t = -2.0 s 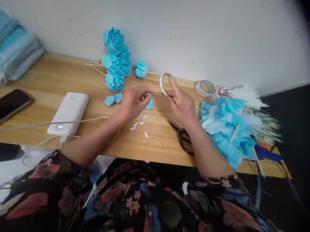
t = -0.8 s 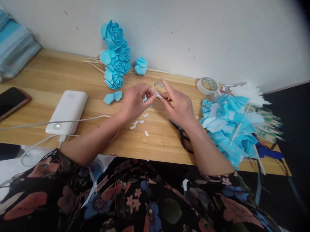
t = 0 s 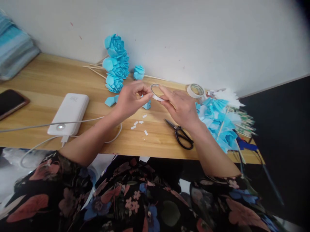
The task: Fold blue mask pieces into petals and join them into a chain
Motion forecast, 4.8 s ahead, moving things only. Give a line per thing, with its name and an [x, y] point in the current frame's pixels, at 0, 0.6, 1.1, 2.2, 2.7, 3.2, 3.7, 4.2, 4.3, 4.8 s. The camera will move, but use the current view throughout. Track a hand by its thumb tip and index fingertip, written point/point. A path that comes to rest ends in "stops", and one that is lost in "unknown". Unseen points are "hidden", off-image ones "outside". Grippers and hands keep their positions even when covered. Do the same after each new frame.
thin white tape roll: [158, 92] [163, 96] [164, 99] [170, 92] [170, 90] [168, 88] [171, 93] [171, 94] [172, 95] [174, 89]
black scissors: [180, 133] [180, 133] [180, 133] [189, 131] [177, 127] [177, 128] [173, 120] stops
left hand: [152, 94]/[149, 98] [155, 99]/[149, 101] [159, 103]/[149, 103] [156, 97]/[151, 100] [157, 98]/[151, 102] [157, 99]/[153, 103] [159, 106]/[154, 107] [159, 107]/[154, 108] [159, 108]/[153, 108] [161, 104]/[152, 106]
right hand: [162, 101]/[156, 87] [165, 102]/[161, 86] [166, 104]/[161, 90] [180, 135]/[178, 124] [181, 134]/[164, 122] [190, 134]/[159, 127] [176, 119]/[156, 118] [176, 116]/[156, 116] [175, 117]/[156, 116] [185, 120]/[153, 115]

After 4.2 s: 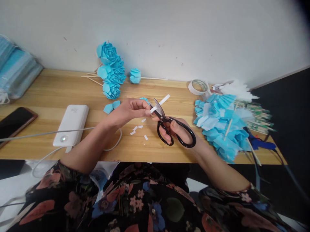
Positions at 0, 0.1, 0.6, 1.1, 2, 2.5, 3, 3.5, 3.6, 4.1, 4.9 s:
thin white tape roll: [162, 101] [163, 101] [163, 96] [151, 90] [164, 88] [165, 89] [167, 91] stops
black scissors: [169, 124] [169, 125] [167, 125] [174, 122] [178, 122] stops
chain of folded blue petals: [144, 101] [144, 101] [144, 101] [144, 101] [144, 101] [144, 101] [144, 101] [144, 101] [146, 108] [149, 104] [151, 106]
small white tape piece: hidden hidden hidden hidden [143, 93] [147, 99] [156, 87] [151, 94] [150, 95] [157, 79] [159, 76]
left hand: [154, 113]/[149, 114] [153, 114]/[149, 114] [155, 110]/[147, 112] [148, 105]/[142, 106] [142, 97]/[139, 100] [144, 102]/[143, 104] [134, 95]/[136, 89] [139, 99]/[138, 101] [139, 99]/[138, 101] [143, 100]/[141, 100] [150, 97]/[149, 102]
right hand: [171, 122]/[152, 121] [170, 123]/[152, 122] [180, 126]/[149, 121] [184, 130]/[156, 113] [166, 94]/[163, 99] [150, 97]/[150, 101] [160, 89]/[160, 92] [155, 96]/[154, 97] [154, 96]/[153, 98] [154, 93]/[156, 82] [155, 94]/[157, 77]

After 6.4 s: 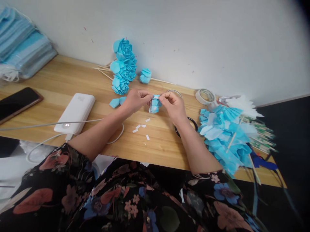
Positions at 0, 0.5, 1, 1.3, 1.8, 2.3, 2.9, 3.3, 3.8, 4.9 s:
left hand: [154, 96]/[152, 103] [154, 97]/[152, 103] [155, 97]/[152, 101] [153, 96]/[151, 100] [153, 94]/[152, 98] [155, 96]/[153, 100] [157, 97]/[154, 100] [156, 97]/[154, 101] [153, 88]/[153, 96] [155, 98]/[151, 99]
right hand: [158, 96]/[160, 100] [159, 96]/[161, 100] [158, 98]/[159, 101] [162, 93]/[160, 99] [162, 94]/[162, 98] [159, 98]/[160, 101] [156, 97]/[160, 91] [158, 98]/[162, 90] [159, 99]/[162, 90] [161, 100]/[162, 87]

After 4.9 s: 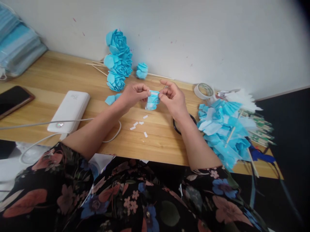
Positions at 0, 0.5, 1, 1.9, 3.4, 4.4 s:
chain of folded blue petals: [153, 101] [153, 97] [155, 97] [153, 98] [129, 94] [151, 91]
left hand: [152, 94]/[148, 94] [152, 91]/[147, 93] [153, 92]/[149, 95] [137, 73]/[139, 72] [108, 114]/[113, 118] [150, 93]/[147, 93]
right hand: [159, 95]/[159, 82] [161, 90]/[162, 88] [162, 91]/[160, 91] [157, 95]/[157, 87] [134, 97]/[133, 97] [155, 94]/[153, 83]

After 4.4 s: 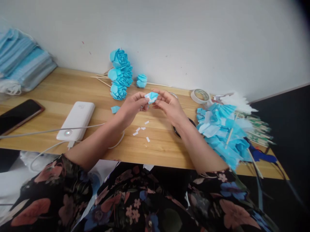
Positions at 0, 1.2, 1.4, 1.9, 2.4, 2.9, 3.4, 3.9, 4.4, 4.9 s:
chain of folded blue petals: [151, 99] [148, 102] [149, 103] [148, 103] [148, 103] [152, 105] stops
left hand: [150, 100]/[147, 101] [149, 106]/[148, 108] [149, 107]/[146, 109] [149, 107]/[145, 109] [148, 105]/[146, 108] [153, 104]/[150, 106] [153, 109]/[145, 111] stops
right hand: [155, 101]/[152, 92] [155, 107]/[152, 108] [154, 107]/[152, 109] [153, 108]/[153, 111] [157, 103]/[156, 107] [153, 106]/[154, 98] stops

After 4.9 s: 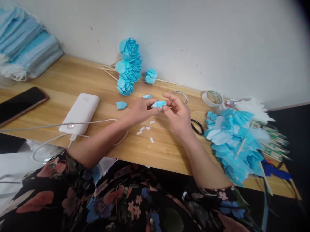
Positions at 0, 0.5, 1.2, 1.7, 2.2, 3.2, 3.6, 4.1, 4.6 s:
chain of folded blue petals: [159, 105] [159, 106] [157, 102] [158, 104] [157, 104] [157, 103] [156, 102] [157, 103] [155, 99]
left hand: [162, 110]/[150, 111] [160, 108]/[153, 111] [158, 105]/[153, 107] [160, 106]/[153, 108] [160, 106]/[154, 108] [159, 106]/[155, 108] [159, 106]/[154, 108] [159, 106]/[154, 108] [156, 100]/[151, 105]
right hand: [161, 106]/[162, 96] [163, 106]/[163, 95] [162, 108]/[161, 110] [162, 108]/[161, 111] [162, 108]/[161, 111] [164, 108]/[161, 111] [162, 107]/[159, 109] [164, 107]/[162, 110] [160, 114]/[158, 113]

